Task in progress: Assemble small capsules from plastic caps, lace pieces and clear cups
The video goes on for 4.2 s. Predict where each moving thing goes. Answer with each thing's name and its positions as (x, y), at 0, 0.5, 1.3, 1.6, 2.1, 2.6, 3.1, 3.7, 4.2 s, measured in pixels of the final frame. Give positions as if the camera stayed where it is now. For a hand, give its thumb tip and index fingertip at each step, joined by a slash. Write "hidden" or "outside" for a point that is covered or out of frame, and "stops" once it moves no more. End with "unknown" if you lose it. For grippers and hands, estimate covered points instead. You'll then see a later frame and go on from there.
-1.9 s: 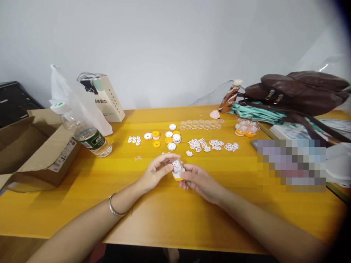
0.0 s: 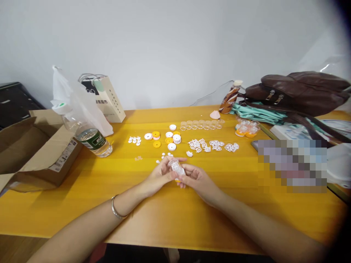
left hand: (175, 171)/(182, 161) (171, 167)/(182, 158) (175, 169)/(179, 168) (175, 171)/(181, 164) (176, 173)/(185, 172) (174, 170)/(182, 162) (179, 170)/(178, 165) (176, 170)/(183, 166) (178, 170)/(184, 168)
right hand: (178, 176)/(176, 176) (178, 176)/(176, 176) (178, 177)/(177, 180) (178, 177)/(175, 177) (177, 179)/(179, 186) (182, 171)/(175, 179) (176, 175)/(172, 168) (184, 165)/(175, 175) (185, 164)/(177, 171)

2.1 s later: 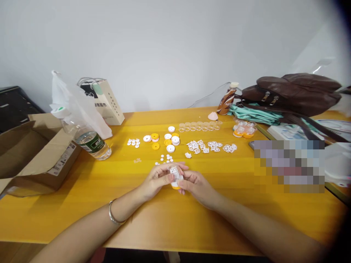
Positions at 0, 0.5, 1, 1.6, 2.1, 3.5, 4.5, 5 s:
white and orange capsule base with lace piece: (177, 182) (177, 174) (177, 170) (177, 172) (179, 173) (176, 168) (235, 127) (233, 123)
clear plastic cup: (175, 172) (173, 163) (172, 163) (173, 162) (175, 164) (174, 161) (242, 126) hidden
left hand: (174, 175)/(183, 174) (172, 172)/(180, 164) (177, 172)/(176, 167) (175, 171)/(182, 167) (176, 172)/(183, 169) (178, 170)/(178, 161) (185, 198)/(192, 183) (187, 201)/(195, 192)
right hand: (175, 181)/(178, 187) (180, 172)/(174, 181) (174, 177)/(171, 170) (182, 167)/(173, 177) (183, 165)/(176, 172) (179, 172)/(174, 167) (244, 121)/(238, 124) (226, 122)/(233, 119)

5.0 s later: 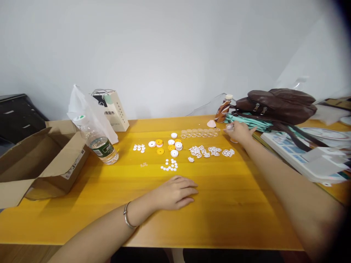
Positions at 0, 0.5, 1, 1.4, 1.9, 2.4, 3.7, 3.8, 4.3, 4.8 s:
small white spindle disc: (143, 151) (143, 151) (143, 151) (143, 147) (160, 164) (184, 186) hidden hidden hidden hidden
orange plastic cap: (160, 151) (160, 151) (160, 151) (160, 151) (160, 151) (160, 151) (160, 151) (160, 151) (185, 183) (185, 181)
left hand: (193, 201)/(200, 193) (192, 201)/(199, 193) (188, 200)/(197, 191) (144, 148)/(145, 146) (161, 156)/(161, 157) (173, 162)/(173, 161) (175, 176)/(179, 176) (162, 161)/(165, 162) (142, 161)/(142, 163) (143, 163)/(144, 165)
right hand: (224, 129)/(230, 127) (219, 132)/(223, 127) (204, 184)/(196, 172) (204, 182)/(196, 171) (203, 182)/(196, 171) (203, 182)/(196, 171) (204, 182)/(197, 172) (202, 181)/(197, 172) (185, 187)/(185, 179) (186, 185)/(185, 178)

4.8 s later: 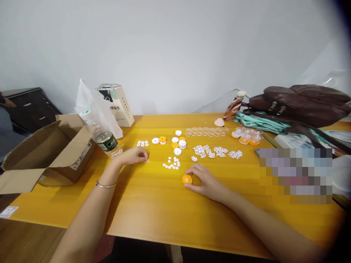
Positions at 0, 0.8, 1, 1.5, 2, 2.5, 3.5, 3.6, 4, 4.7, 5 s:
orange plastic cap: (187, 180) (185, 179) (186, 179) (186, 179) (187, 179) (190, 174) stops
left hand: (146, 159)/(146, 161) (179, 177)/(180, 177) (183, 179)/(183, 179) (183, 177)/(185, 179) (186, 179)/(186, 180) (184, 179)/(191, 175) (184, 179)/(194, 172) (183, 178)/(193, 172) (182, 179)/(191, 175) (182, 180)/(191, 176) (182, 182)/(191, 177)
right hand: (188, 184)/(187, 178) (184, 185)/(184, 177) (183, 185)/(184, 178) (184, 184)/(184, 178) (184, 184)/(185, 178) (188, 178)/(185, 171) (194, 178)/(191, 173) (195, 178)/(191, 173) (195, 178)/(193, 177) (195, 179)/(193, 177) (196, 179)/(193, 180)

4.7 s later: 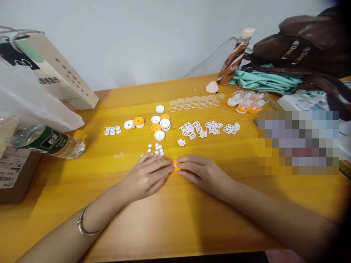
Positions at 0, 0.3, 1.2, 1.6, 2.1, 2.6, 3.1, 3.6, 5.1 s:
orange plastic cap: (175, 167) (176, 166) (175, 166) (175, 167) (175, 168) (174, 172) (174, 170) (174, 170) (173, 175)
left hand: (165, 176)/(176, 168) (165, 177)/(176, 169) (146, 150)/(150, 147) (149, 151)/(153, 150) (170, 170)/(172, 172) (169, 169)/(171, 170) (165, 178)/(172, 172) (171, 180)/(172, 177) (160, 171)/(165, 169)

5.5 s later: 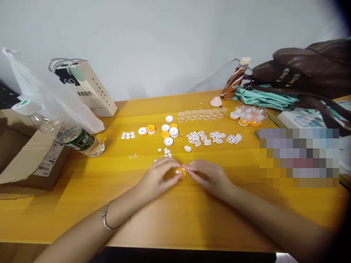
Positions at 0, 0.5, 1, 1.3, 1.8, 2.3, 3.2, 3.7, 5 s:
left hand: (180, 175)/(183, 169) (182, 178)/(184, 169) (182, 178)/(184, 169) (182, 178)/(184, 168) (183, 179)/(184, 169) (183, 179)/(185, 168) (179, 180)/(183, 170) (180, 180)/(183, 174) (168, 150)/(169, 145)
right hand: (190, 171)/(184, 171) (189, 174)/(188, 176) (190, 176)/(185, 176) (190, 179)/(185, 179) (190, 179)/(186, 179) (188, 178)/(187, 180) (187, 178)/(184, 174) (186, 181)/(182, 177) (184, 177)/(182, 166)

